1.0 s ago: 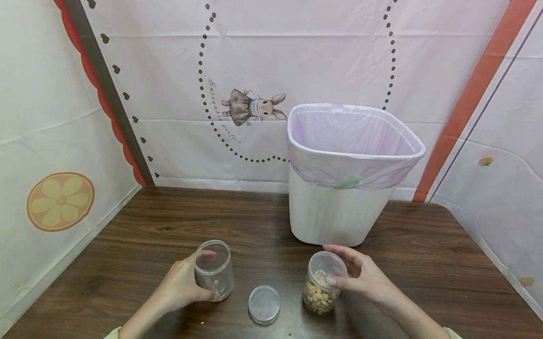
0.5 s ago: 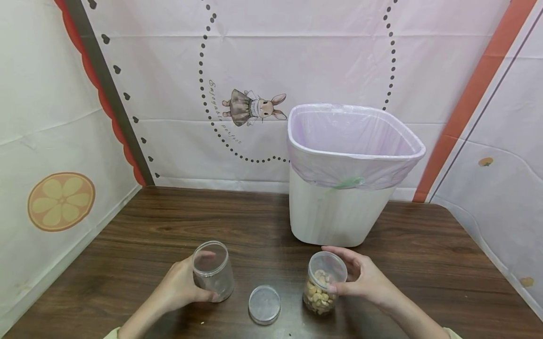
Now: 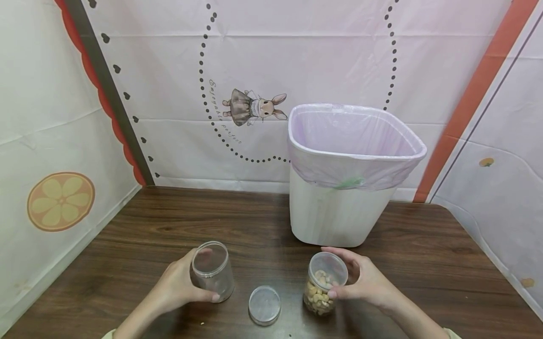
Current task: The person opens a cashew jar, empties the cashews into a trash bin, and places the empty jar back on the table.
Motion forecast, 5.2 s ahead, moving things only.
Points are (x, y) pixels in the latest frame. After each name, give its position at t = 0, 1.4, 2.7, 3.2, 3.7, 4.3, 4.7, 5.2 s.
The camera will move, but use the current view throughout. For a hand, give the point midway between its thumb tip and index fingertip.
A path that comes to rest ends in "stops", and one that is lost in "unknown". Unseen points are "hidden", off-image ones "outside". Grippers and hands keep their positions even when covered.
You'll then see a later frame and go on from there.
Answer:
clear plastic jar of cashews: (323, 287) (324, 286) (321, 278) (321, 278) (319, 276) (317, 275) (317, 274) (318, 270)
translucent whitish screw lid: (328, 269) (330, 268) (335, 257) (338, 257) stops
left hand: (211, 274) (214, 255) (260, 247) (284, 256) (297, 263) (306, 269) (309, 274) (310, 276)
right hand: (323, 272) (323, 271) (328, 260) (330, 258) (331, 258) (332, 257) (332, 255) (335, 253)

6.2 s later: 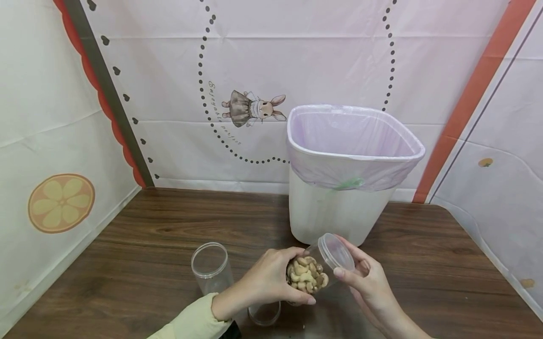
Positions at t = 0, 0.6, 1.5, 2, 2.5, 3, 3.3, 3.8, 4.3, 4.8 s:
clear plastic jar of cashews: (316, 268) (316, 264) (319, 268) (325, 280) (323, 276) (320, 268) (319, 266) (319, 268) (319, 272) (320, 274)
translucent whitish screw lid: (337, 253) (339, 253) (343, 257) (347, 267) (347, 264) (344, 258) (343, 254) (343, 257) (344, 260) (346, 264)
left hand: (309, 278) (306, 272) (309, 277) (316, 288) (314, 287) (311, 278) (309, 276) (310, 278) (311, 280) (311, 284)

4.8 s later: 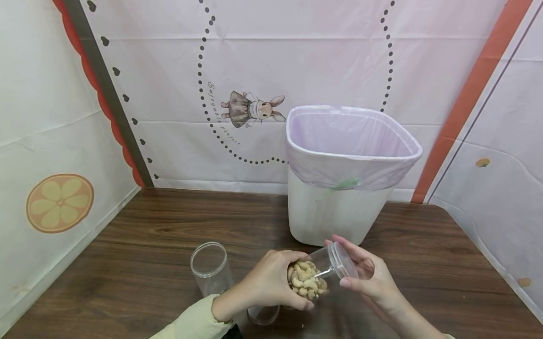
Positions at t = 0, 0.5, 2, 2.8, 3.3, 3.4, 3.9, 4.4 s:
right hand: (333, 260) (335, 259) (339, 257) (339, 260) (345, 255) (345, 255) (341, 258) (341, 259)

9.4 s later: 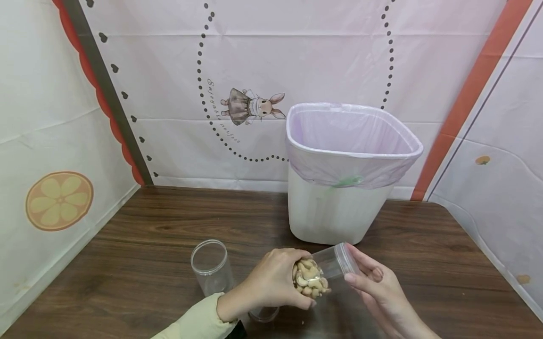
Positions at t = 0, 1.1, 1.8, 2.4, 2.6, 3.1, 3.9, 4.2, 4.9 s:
translucent whitish screw lid: (347, 263) (349, 266) (347, 262) (347, 263) (348, 264) (350, 264) (358, 262) (364, 263) (365, 271)
right hand: (345, 262) (346, 264) (346, 264) (347, 263) (347, 263) (350, 261) (358, 262) (362, 264) (362, 271)

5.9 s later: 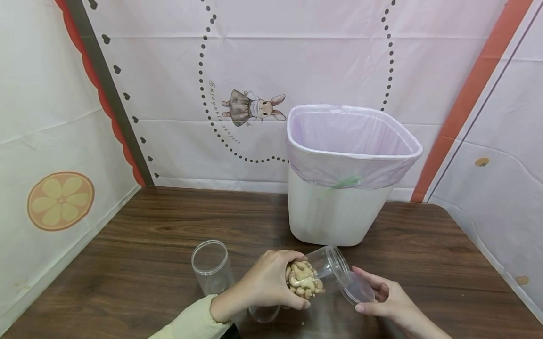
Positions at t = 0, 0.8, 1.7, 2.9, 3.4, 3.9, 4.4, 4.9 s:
clear plastic jar of cashews: (316, 272) (317, 273) hidden (314, 269) (308, 258) (293, 232) (279, 205) (267, 185)
translucent whitish screw lid: (358, 289) (354, 299) (353, 304) (353, 309) stops
right hand: (352, 287) (351, 295) (350, 301) (367, 263) (389, 231) (407, 199) (422, 174) (429, 153)

